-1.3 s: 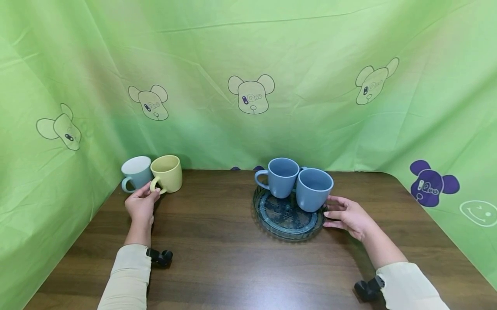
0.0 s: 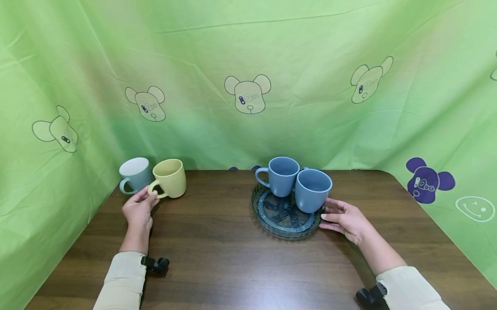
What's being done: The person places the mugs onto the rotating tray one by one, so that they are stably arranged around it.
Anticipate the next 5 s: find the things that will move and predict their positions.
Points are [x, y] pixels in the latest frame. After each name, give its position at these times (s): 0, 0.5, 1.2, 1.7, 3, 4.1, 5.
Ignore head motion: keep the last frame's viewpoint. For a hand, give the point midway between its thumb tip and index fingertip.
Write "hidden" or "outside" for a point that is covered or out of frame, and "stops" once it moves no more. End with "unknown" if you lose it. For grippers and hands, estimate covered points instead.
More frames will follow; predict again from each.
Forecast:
yellow mug: [169, 178] [171, 177] [175, 177] [178, 176] [187, 175] [207, 175] [219, 175]
blue mug: [283, 177] [284, 176] [285, 177] [285, 177] [289, 177] [298, 176] [300, 175]
blue mug: [313, 190] [313, 191] [313, 192] [313, 192] [314, 196] [313, 203] [312, 204]
left hand: [167, 188] [168, 187] [169, 186] [170, 185] [178, 183] [197, 182] [209, 181]

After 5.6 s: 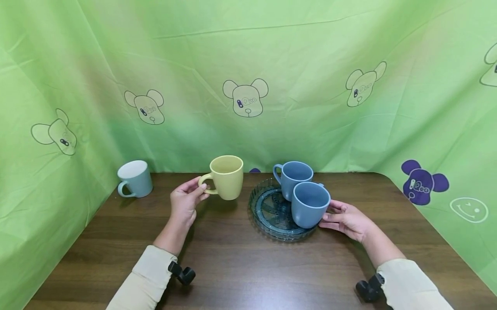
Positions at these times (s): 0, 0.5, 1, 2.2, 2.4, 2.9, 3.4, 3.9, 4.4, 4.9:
yellow mug: [227, 177] [234, 177] [244, 177] [264, 174] [267, 176] [269, 181] [270, 181] stops
left hand: [217, 182] [225, 180] [235, 179] [256, 176] [258, 177] [262, 186] [264, 188] [265, 186] [255, 186] [249, 190]

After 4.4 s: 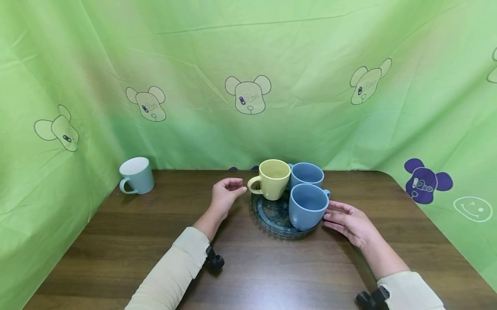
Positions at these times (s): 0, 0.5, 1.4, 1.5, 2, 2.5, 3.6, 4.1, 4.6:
left hand: [257, 185] [251, 188] [229, 190] [226, 190] [209, 191] [201, 192] [171, 191] [156, 190] [144, 190]

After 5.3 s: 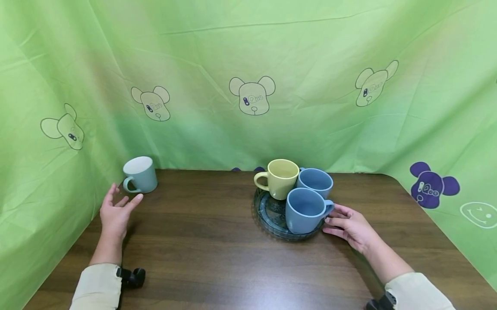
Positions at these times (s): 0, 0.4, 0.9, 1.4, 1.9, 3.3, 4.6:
teal mug with white interior: [141, 174] [141, 174] [141, 174] [141, 174] [141, 176] [155, 180] [179, 180]
left hand: [140, 188] [139, 188] [143, 187] [144, 185] [143, 188] [154, 192] [175, 191]

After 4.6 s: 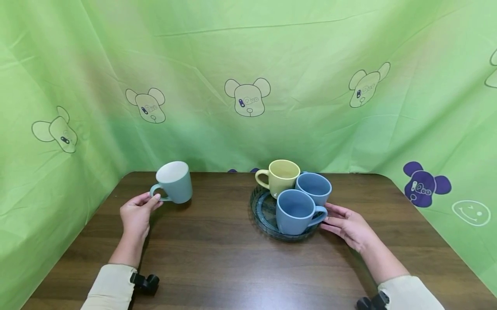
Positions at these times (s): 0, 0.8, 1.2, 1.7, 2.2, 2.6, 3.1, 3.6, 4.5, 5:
teal mug with white interior: [175, 182] [187, 182] [193, 183] [201, 183] [210, 181] [220, 181] [228, 179] [239, 179] [254, 180] [256, 181]
blue mug: [294, 212] [294, 212] [293, 212] [291, 212] [290, 211] [289, 211] [287, 211] stops
left hand: [171, 194] [182, 194] [188, 194] [195, 193] [205, 191] [214, 190] [223, 187] [232, 188] [248, 187] [252, 188]

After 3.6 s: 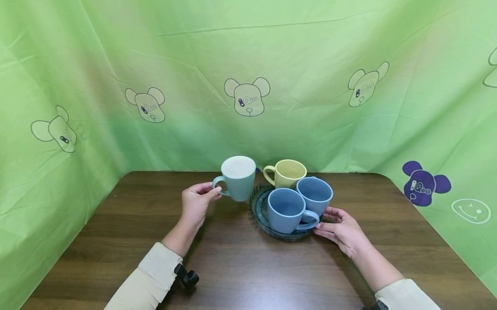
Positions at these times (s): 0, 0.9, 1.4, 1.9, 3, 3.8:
teal mug with white interior: [238, 178] [253, 179] [256, 180] [260, 180] [265, 182] [265, 182]
left hand: [232, 187] [247, 187] [251, 187] [255, 188] [263, 195] [262, 196]

